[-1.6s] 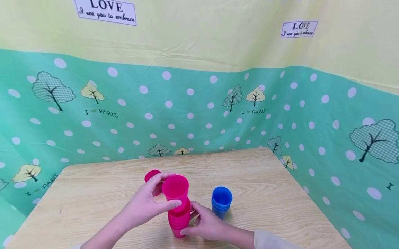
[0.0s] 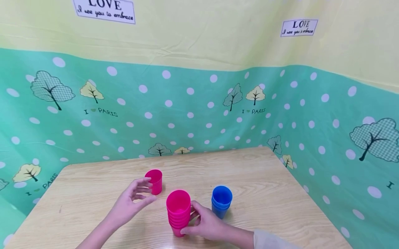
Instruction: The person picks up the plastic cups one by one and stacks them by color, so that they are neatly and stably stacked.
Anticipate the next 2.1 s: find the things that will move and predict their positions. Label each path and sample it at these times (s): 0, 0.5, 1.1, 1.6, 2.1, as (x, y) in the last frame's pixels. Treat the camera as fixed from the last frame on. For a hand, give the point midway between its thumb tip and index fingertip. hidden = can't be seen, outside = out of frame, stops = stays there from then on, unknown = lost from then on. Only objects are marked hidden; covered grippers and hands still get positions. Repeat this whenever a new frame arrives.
pink plastic cup: (155, 182) (155, 182) (154, 182) (155, 168) (177, 193)
left hand: (149, 190) (141, 185) (152, 179) (154, 165) (180, 193)

